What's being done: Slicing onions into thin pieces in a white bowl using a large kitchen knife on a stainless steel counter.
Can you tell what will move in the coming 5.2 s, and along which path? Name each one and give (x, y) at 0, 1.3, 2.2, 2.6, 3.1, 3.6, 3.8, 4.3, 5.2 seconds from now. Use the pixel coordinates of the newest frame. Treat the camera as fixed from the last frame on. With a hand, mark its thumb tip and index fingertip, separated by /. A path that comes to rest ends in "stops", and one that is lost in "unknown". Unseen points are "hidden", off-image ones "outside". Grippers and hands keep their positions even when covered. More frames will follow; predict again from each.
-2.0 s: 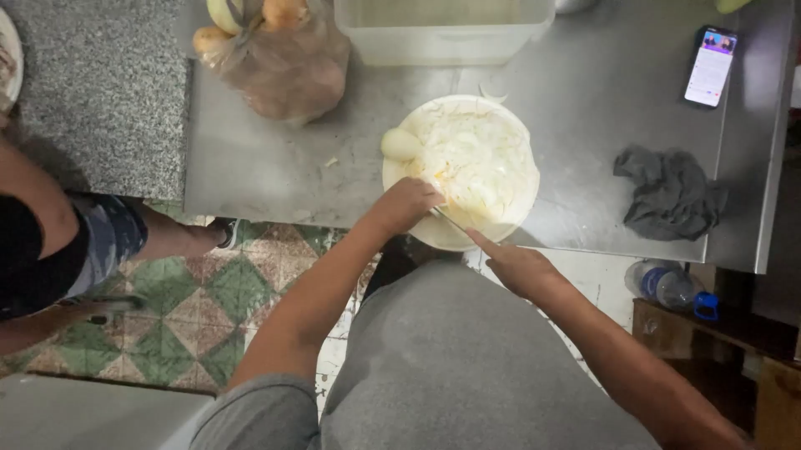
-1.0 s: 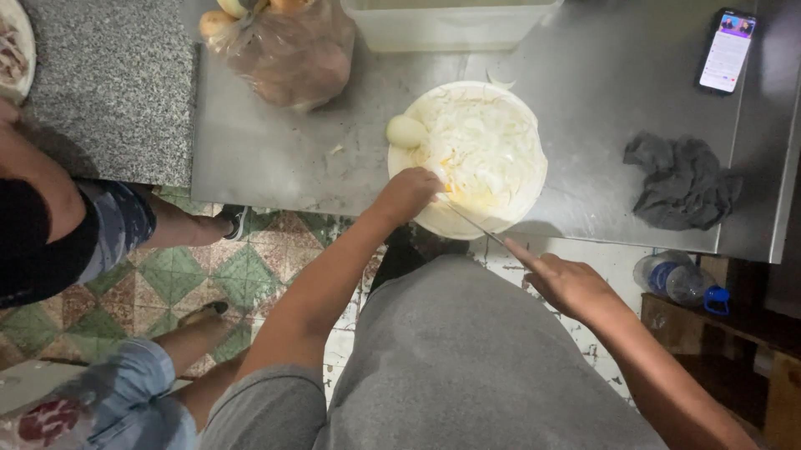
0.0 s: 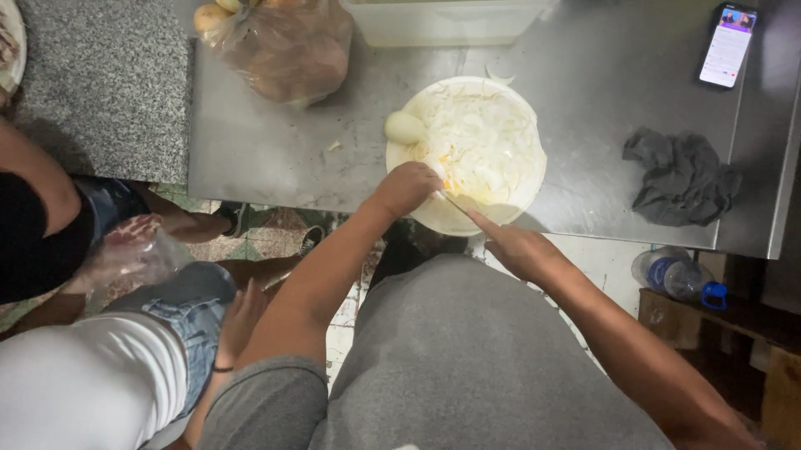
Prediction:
large white-handled kitchen knife: (466, 211) (502, 238) (452, 194) (467, 201) (470, 203) (470, 202) (464, 201) (442, 189) (445, 197)
left hand: (437, 198)/(437, 191) (447, 181)/(450, 175) (431, 190)/(427, 185) (430, 182)/(426, 178) (425, 190)/(419, 177) (429, 183)/(432, 174) (429, 194)/(431, 189) (429, 204)/(433, 194) (430, 205)/(435, 194)
right hand: (489, 248)/(470, 212) (558, 252)/(524, 248) (464, 234)/(461, 193) (488, 246)/(482, 203) (495, 249)/(488, 209) (496, 246)/(489, 209) (490, 239)/(474, 203) (473, 233)/(456, 194) (474, 238)/(461, 203)

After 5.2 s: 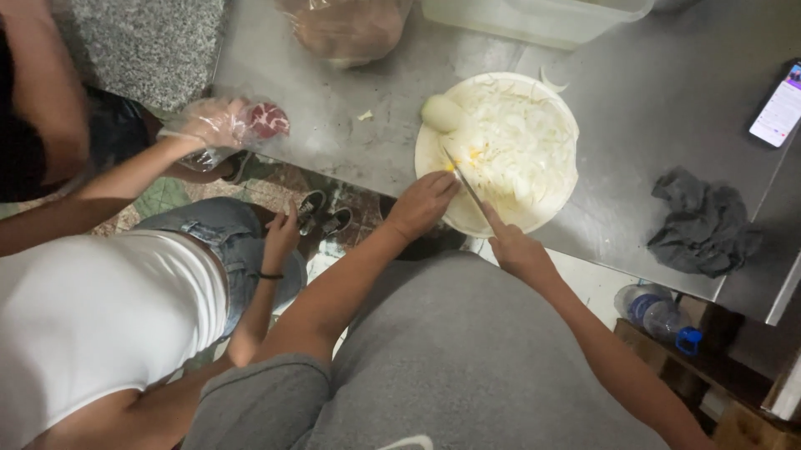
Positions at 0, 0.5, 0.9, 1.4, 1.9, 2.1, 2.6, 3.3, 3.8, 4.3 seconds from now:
large white-handled kitchen knife: (471, 193) (469, 195) (466, 184) (500, 222) (536, 225) (562, 229) (543, 223) (567, 185) (478, 150) (421, 136)
left hand: (450, 197)/(457, 186) (449, 195)/(456, 185) (452, 196)/(456, 186) (446, 184)/(451, 177) (484, 198)/(512, 187) (464, 178)/(490, 157) (470, 180)/(497, 149) (380, 206)/(367, 218) (365, 197)/(364, 202) (340, 203)/(336, 210)
right hand: (491, 240)/(485, 202) (487, 248)/(484, 208) (482, 234)/(478, 189) (530, 269)/(521, 240) (566, 279)/(560, 238) (575, 299)/(584, 256) (579, 311)/(563, 279) (557, 237)/(555, 247) (491, 216)/(501, 189) (434, 194)/(439, 186)

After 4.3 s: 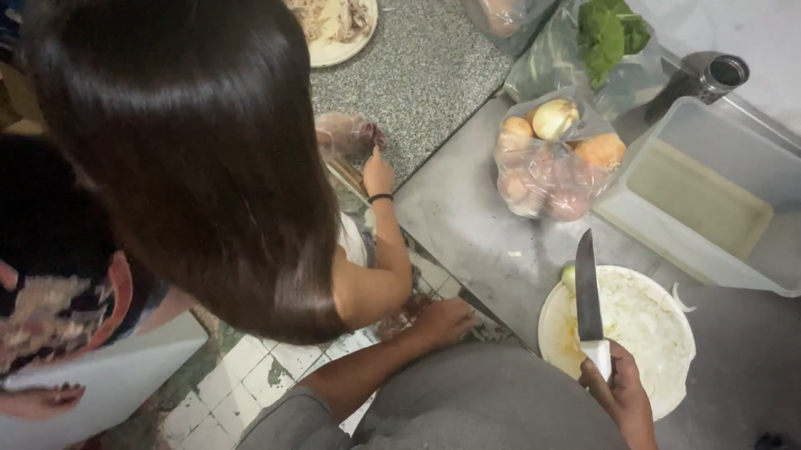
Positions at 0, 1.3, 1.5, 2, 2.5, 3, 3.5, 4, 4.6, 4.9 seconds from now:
large white-handled kitchen knife: (589, 310) (589, 306) (587, 306) (588, 327) (580, 362) (626, 379) (661, 402) (633, 413) (665, 428) (660, 443)
left hand: (471, 320)/(464, 323) (471, 311)/(464, 312) (469, 311)/(458, 313) (464, 314)/(456, 315) (471, 308)/(472, 306) (522, 317)/(530, 309) (586, 321)/(591, 317) (597, 320)/(605, 318) (610, 336)/(620, 331) (578, 361)/(592, 356)
right hand: (587, 362)/(588, 355) (578, 358)/(586, 343) (576, 359)/(584, 343) (580, 376)/(588, 365) (572, 425)/(589, 392) (619, 427)/(638, 402) outside/(672, 429) outside/(652, 431) outside/(677, 447) outside

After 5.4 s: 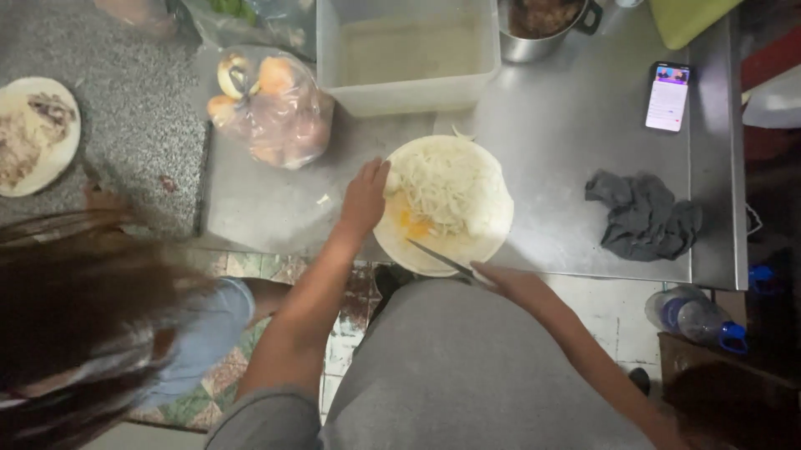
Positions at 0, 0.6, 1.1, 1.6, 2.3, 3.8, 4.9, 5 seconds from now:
large white-handled kitchen knife: (448, 261) (445, 215) (495, 233) (504, 283) (496, 281) (462, 268) (460, 243) (461, 238)
smooth peeled onion half: (388, 179) (390, 221) (403, 215) stops
left hand: (375, 191)/(387, 165) (393, 238)/(388, 208) (405, 183)/(408, 174) (451, 125)/(456, 126) (451, 137)/(451, 141) (476, 214)/(474, 220) (448, 182)/(458, 179) (450, 185)/(458, 182)
right hand: (489, 290)/(476, 262) (474, 243)/(466, 216) (518, 282)/(518, 252) (490, 335)/(518, 307) (478, 348)/(500, 333) (468, 310)/(482, 292) (457, 291)/(475, 274) (456, 285)/(473, 269)

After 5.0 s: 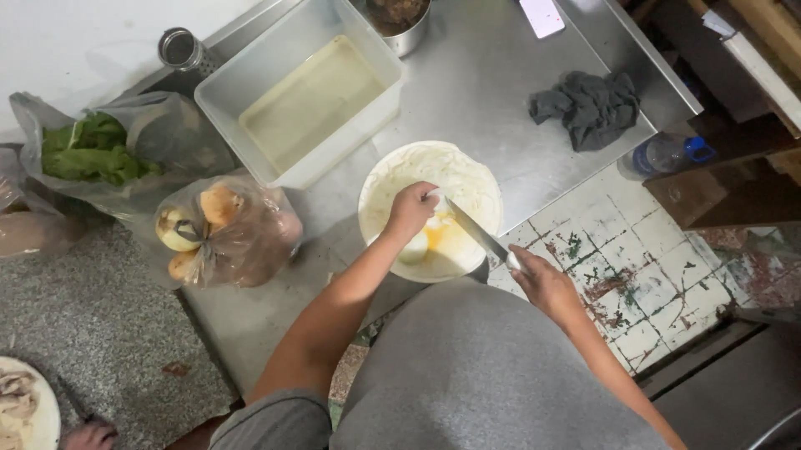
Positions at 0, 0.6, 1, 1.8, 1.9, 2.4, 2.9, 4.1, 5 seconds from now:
large white-handled kitchen knife: (481, 234) (476, 233) (481, 238) (479, 237) (478, 233) (495, 241) (508, 261) (479, 249) (486, 236)
left hand: (435, 197)/(438, 190) (435, 198)/(435, 178) (430, 195)/(431, 186) (429, 199)/(427, 191) (429, 199)/(426, 192) (451, 234)/(451, 232) (461, 236)/(458, 239) (402, 242)/(408, 237) (434, 264)/(425, 246)
right hand: (509, 274)/(509, 251) (506, 271)/(502, 246) (510, 279)/(509, 255) (504, 272)/(503, 248) (504, 273)/(505, 248) (519, 284)/(522, 258) (529, 303)/(533, 281) (518, 277)/(510, 254) (523, 268)/(505, 241)

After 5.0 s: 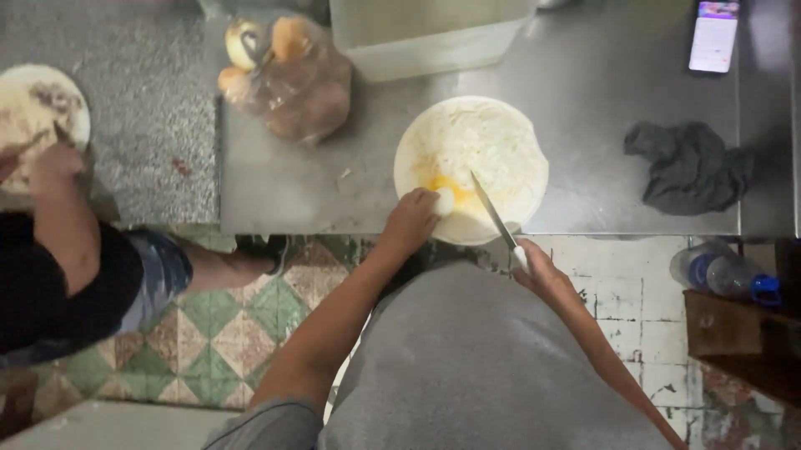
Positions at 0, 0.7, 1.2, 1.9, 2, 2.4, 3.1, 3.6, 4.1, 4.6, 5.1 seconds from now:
large white-handled kitchen knife: (497, 221) (458, 201) (479, 214) (505, 212) (508, 210) (512, 202) (468, 205) (470, 210) (464, 204) (474, 218) (469, 216)
left hand: (436, 217)/(438, 196) (437, 221)/(443, 205) (441, 223)/(446, 209) (459, 247)/(461, 245) (461, 247)/(463, 243) (461, 178)/(468, 164) (444, 219)/(445, 203) stops
right hand: (510, 269)/(511, 236) (478, 242)/(471, 209) (502, 260)/(493, 218) (525, 270)/(523, 228) (529, 268)/(527, 226) (536, 257)/(530, 221) (495, 248)/(484, 218) (498, 255)/(484, 219) (495, 254)/(480, 216) (509, 269)/(495, 228) (499, 266)/(487, 228)

